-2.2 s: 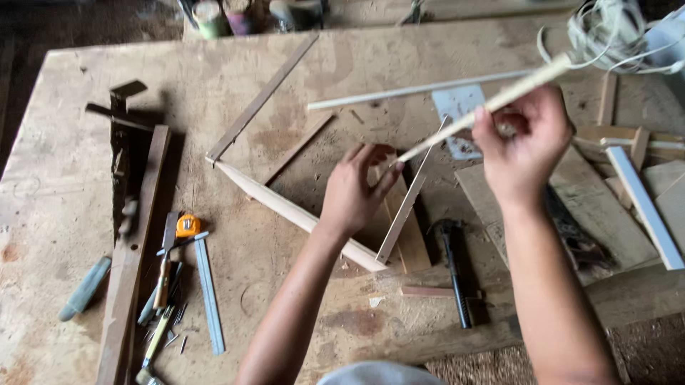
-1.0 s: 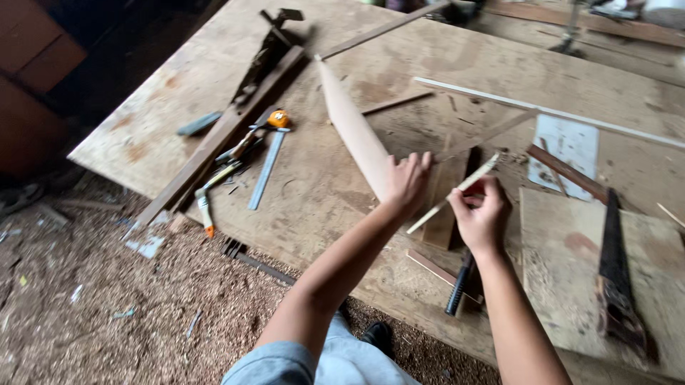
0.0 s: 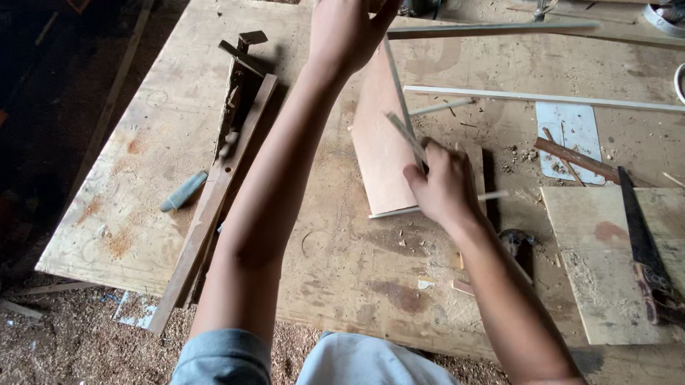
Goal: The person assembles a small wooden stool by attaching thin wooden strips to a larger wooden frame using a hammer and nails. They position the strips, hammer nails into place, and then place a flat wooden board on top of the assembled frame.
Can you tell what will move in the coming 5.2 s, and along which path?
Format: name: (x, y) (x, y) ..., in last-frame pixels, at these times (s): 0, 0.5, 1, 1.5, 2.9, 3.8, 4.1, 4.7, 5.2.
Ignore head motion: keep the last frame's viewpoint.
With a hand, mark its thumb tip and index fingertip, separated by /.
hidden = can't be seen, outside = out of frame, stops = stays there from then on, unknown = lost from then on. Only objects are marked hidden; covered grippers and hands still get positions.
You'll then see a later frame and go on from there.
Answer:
thin wooden strip: (420, 152) (407, 88) (441, 146) (481, 158) (455, 130) (403, 123) (391, 89) (467, 152) (321, 241)
plywood stool frame with legs: (381, 127) (369, 98) (369, 98) (369, 98) (369, 98) (362, 80) (347, 70) outside (453, 103)
right hand: (414, 162)/(418, 159) (392, 92)/(391, 89) (416, 103)/(413, 114) (389, 155)/(406, 137) (439, 119)/(436, 120) (376, 113)/(382, 121) (379, 74)/(381, 82) (557, 41)/(544, 53) (417, 191)/(410, 180)

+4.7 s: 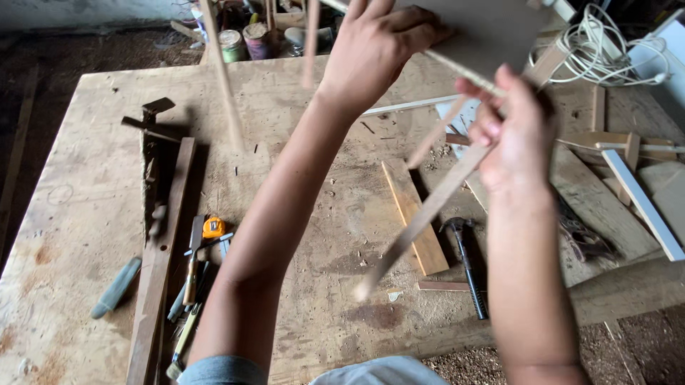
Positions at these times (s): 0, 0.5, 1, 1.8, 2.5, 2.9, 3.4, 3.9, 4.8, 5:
thin wooden strip: (460, 171) (334, 283) (341, 319) (406, 206) (324, 205) (302, 222) (292, 219) (307, 227) (345, 245) (329, 247)
plywood stool frame with legs: (471, 32) (414, 124) (390, 141) (388, 172) stops
left hand: (420, 40)/(442, 27) (409, 149)/(398, 151) (384, 175)/(381, 176) (412, 224)/(407, 202) (373, 214)/(352, 201) (396, 215)/(375, 217) (383, 217)/(359, 225) (384, 222)/(366, 228) (390, 242)/(382, 243) (385, 266)/(374, 264)
right hand: (505, 73)/(497, 82) (408, 203)/(398, 196) (387, 222)/(366, 225) (500, 169)/(459, 182) (432, 208)/(424, 214) (414, 216)/(403, 221) (408, 226)/(403, 231) (400, 230)/(401, 233) (410, 251)/(412, 252) (409, 280)/(410, 283)

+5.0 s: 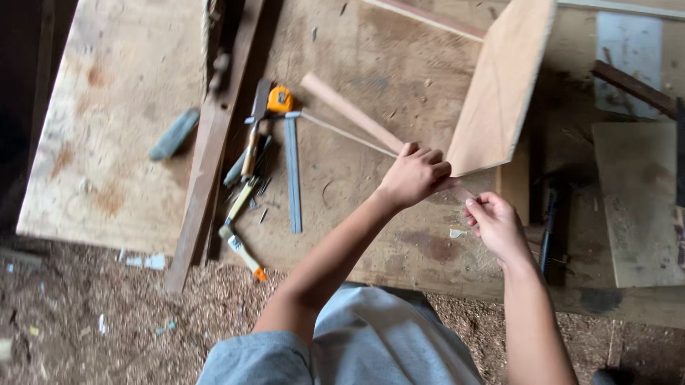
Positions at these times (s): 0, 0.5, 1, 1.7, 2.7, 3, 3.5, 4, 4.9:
thin wooden strip: (387, 139) (379, 127) (381, 120) (381, 120) (381, 120) (381, 120) (338, 122) (350, 123) (338, 43)
small metal nail: hidden hidden hidden (281, 178) (269, 187) (319, 174) (403, 157) (439, 168) (467, 100)
left hand: (456, 184)/(443, 177) (413, 186)/(409, 175) (373, 163)/(363, 145) (267, 184)/(268, 180) (259, 189)/(266, 182) (311, 178)/(316, 173) (373, 175)/(380, 157) (393, 159)/(404, 154) (423, 88)/(435, 70)
right hand: (472, 203)/(471, 207) (439, 195)/(433, 185) (375, 152)/(342, 146) (294, 182)/(298, 180) (273, 193)/(280, 189) (325, 177)/(326, 175) (407, 163)/(407, 166) (442, 169)/(439, 169) (479, 105)/(474, 103)

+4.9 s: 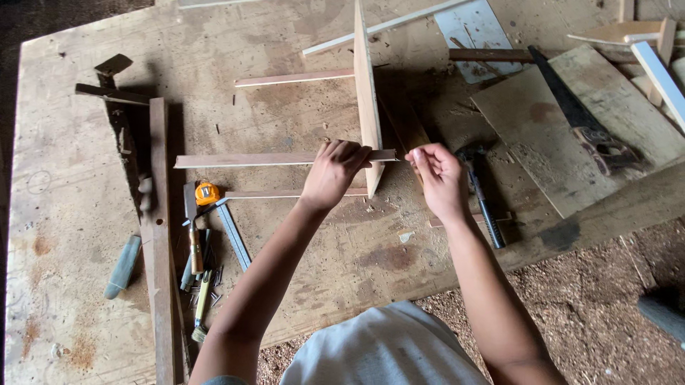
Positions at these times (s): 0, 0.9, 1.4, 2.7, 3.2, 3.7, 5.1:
thin wooden strip: (286, 159) (394, 223) (412, 215) (296, 189) (310, 170) (291, 186) (288, 193)
claw hammer with black handle: (481, 195) (481, 195) (481, 178) (430, 170) (426, 160) (419, 153) (414, 156)
small metal nail: (407, 156) hidden hidden hidden hidden hidden (392, 173)
left hand: (368, 163)/(370, 147) (456, 204)/(456, 199) (469, 200)/(466, 192) (378, 177)/(370, 168) (386, 171)/(371, 173) (387, 171)/(373, 175) (390, 180)/(382, 172)
right hand: (418, 156)/(413, 156) (462, 206)/(457, 212) (479, 191)/(475, 194) (413, 163)/(407, 155) (410, 160)/(403, 154) (408, 164)/(401, 154) (393, 170)/(402, 171)

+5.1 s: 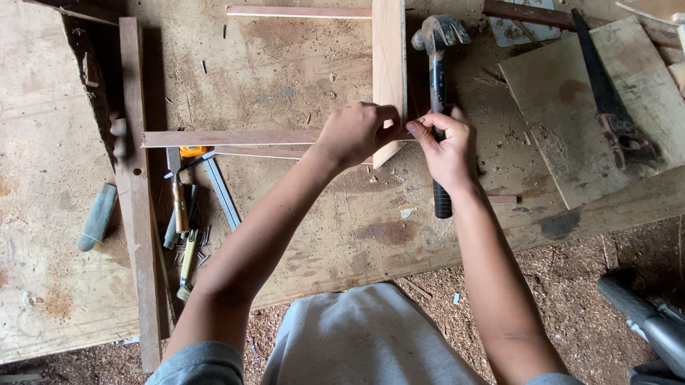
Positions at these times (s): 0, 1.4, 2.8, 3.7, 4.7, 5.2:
thin wooden strip: (278, 137) (272, 134) (277, 133) (292, 136) (283, 130) (289, 128)
claw hammer with black handle: (439, 110) (427, 108) (426, 112) (435, 112) (424, 111) (432, 110)
left hand: (402, 135)/(393, 123) (398, 134)/(398, 128) (410, 132)/(404, 120) (404, 131)/(414, 115) (416, 130)/(409, 123) (403, 132)/(405, 112)

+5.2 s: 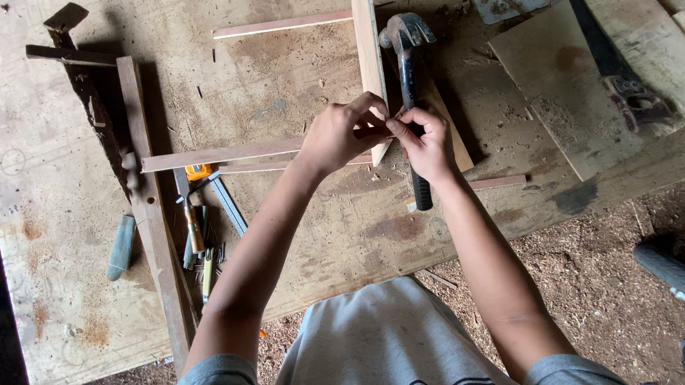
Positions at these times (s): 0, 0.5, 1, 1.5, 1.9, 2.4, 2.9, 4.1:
claw hammer with black handle: (410, 107) (414, 107) (411, 108) (402, 109) (406, 110) (413, 114) (417, 112) (499, 174)
small metal nail: (387, 120) (388, 121) (386, 122) (385, 124) (392, 126) (399, 127) (399, 129) (401, 123)
left hand: (382, 134)/(381, 113) (383, 134)/(375, 112) (380, 132)/(375, 110) (386, 136)/(389, 118) (391, 129)/(389, 125) (390, 133)/(395, 125) (388, 131)/(395, 127) (396, 126)/(394, 121)
right hand: (390, 124)/(397, 134) (392, 123)/(398, 133) (389, 124)/(395, 133) (385, 129)/(391, 132) (386, 128)/(393, 134) (388, 129)/(399, 133) (385, 138)/(395, 127) (454, 142)/(461, 150)

